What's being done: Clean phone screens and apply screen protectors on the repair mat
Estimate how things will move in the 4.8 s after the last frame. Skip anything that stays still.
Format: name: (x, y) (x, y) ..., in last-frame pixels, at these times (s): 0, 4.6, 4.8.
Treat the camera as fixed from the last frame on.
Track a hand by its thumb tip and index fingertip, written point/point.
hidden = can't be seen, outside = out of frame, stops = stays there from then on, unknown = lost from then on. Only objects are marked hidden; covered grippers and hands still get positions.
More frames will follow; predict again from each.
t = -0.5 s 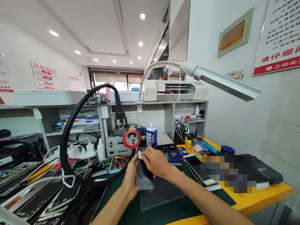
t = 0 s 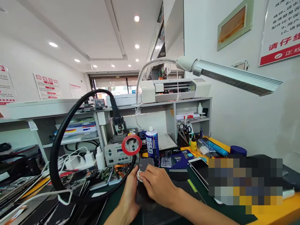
black smartphone: (145, 178) (140, 180) (136, 177)
small white wipe: (140, 176) (136, 192) (139, 186)
clear plastic film: (145, 180) (140, 182) (136, 180)
left hand: (142, 166)/(146, 171) (138, 166)/(140, 173) (135, 164)/(138, 167)
right hand: (143, 178)/(141, 180) (140, 193)/(137, 194) (143, 186)/(140, 189)

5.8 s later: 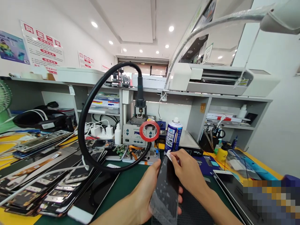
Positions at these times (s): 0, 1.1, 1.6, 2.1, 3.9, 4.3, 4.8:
black smartphone: (167, 186) (155, 167) (152, 164) (161, 181) (158, 173) (166, 181) (162, 177)
small white wipe: (169, 155) (148, 186) (157, 174) (167, 157) (169, 159) (172, 154) (155, 174)
clear plastic film: (166, 189) (155, 169) (152, 167) (161, 183) (158, 176) (165, 185) (162, 180)
left hand: (162, 159)/(181, 178) (151, 150)/(160, 157) (150, 147)/(156, 154) (158, 155)/(175, 170) (161, 156)/(167, 160) (166, 158)/(181, 173) (158, 154)/(168, 165)
right hand: (172, 155)/(170, 158) (154, 185)/(147, 189) (161, 174)/(156, 175) (169, 157)/(166, 160) (174, 159)/(169, 162) (176, 154)/(172, 155) (159, 177)/(154, 179)

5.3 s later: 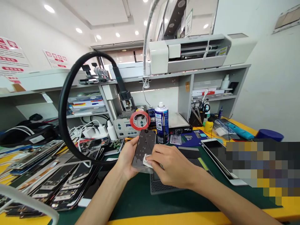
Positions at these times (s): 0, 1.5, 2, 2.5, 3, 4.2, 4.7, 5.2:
black smartphone: (144, 149) (154, 150) (144, 148) (152, 157) (158, 168) (149, 153) (151, 153) (155, 158)
small white wipe: (147, 161) (140, 167) (146, 161) (160, 138) (156, 141) (170, 159) (183, 164) (183, 164)
clear plastic film: (144, 151) (154, 151) (143, 150) (152, 160) (157, 171) (148, 155) (151, 155) (160, 149)
left hand: (143, 137)/(151, 138) (145, 137)/(157, 145) (143, 135)/(152, 137) (150, 139)/(164, 146) (154, 140)/(171, 154) (146, 138)/(158, 140) (148, 142)/(153, 147) (153, 143)/(162, 148)
right hand: (151, 161)/(149, 166) (145, 170)/(145, 174) (151, 162)/(147, 164) (164, 137)/(161, 138) (159, 142)/(155, 142) (173, 156)/(176, 165) (146, 188)/(147, 170) (169, 151)/(165, 153)

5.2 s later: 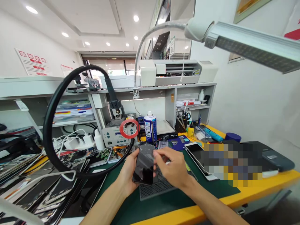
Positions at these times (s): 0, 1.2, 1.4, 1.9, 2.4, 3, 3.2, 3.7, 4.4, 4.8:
black smartphone: (145, 164) (138, 157) (138, 155) (134, 151) (138, 154) (148, 169) (150, 175) (148, 182) stops
small white wipe: (170, 168) (170, 168) (167, 167) (160, 150) (145, 154) (155, 144) (154, 146) (150, 162) (153, 169) (155, 167)
left hand: (143, 150)/(151, 154) (134, 146)/(146, 147) (133, 143)/(146, 144) (127, 140)/(143, 140) (131, 142)/(141, 142) (147, 152)/(157, 158) (151, 159)/(153, 161) (146, 164)/(137, 177) (141, 161)/(137, 170) (138, 161)/(140, 162)
right hand: (157, 155)/(153, 157) (167, 136)/(168, 133) (166, 166)/(166, 161) (156, 147)/(158, 151) (145, 159)/(140, 156) (155, 145)/(155, 147) (155, 146)/(154, 150) (153, 165)/(154, 168) (154, 172)/(156, 174) (156, 170)/(156, 173)

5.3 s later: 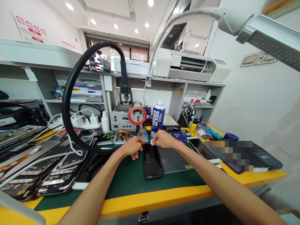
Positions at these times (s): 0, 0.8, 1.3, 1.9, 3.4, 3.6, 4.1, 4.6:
small white wipe: (152, 141) (143, 151) (143, 168) (143, 140) (149, 147) (146, 144) (147, 164) (154, 153)
left hand: (141, 147)/(145, 147) (141, 149)/(145, 147) (141, 149)/(146, 146) (144, 130)/(145, 144) stops
right hand: (151, 144)/(154, 145) (147, 153)/(145, 156) (145, 169)/(147, 175) (141, 144)/(145, 145) (153, 158)/(147, 148) (149, 153)/(145, 144) (155, 181)/(145, 166) (161, 167)/(153, 154)

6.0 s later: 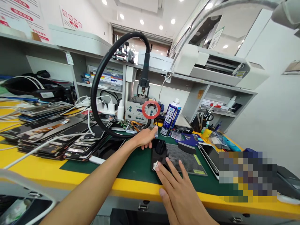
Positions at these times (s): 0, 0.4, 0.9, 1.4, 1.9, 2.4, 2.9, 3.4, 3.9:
small white wipe: (156, 166) (150, 159) (152, 141) (158, 138) (169, 141) (170, 160) (164, 168) (151, 153) hidden
right hand: (161, 191)/(153, 168) (156, 180)/(147, 163) (152, 155)/(151, 143) (158, 146)/(156, 138) (171, 150)/(166, 141) (177, 178)/(167, 161) (171, 190)/(159, 171) (156, 168)/(147, 155) (153, 144)/(150, 137)

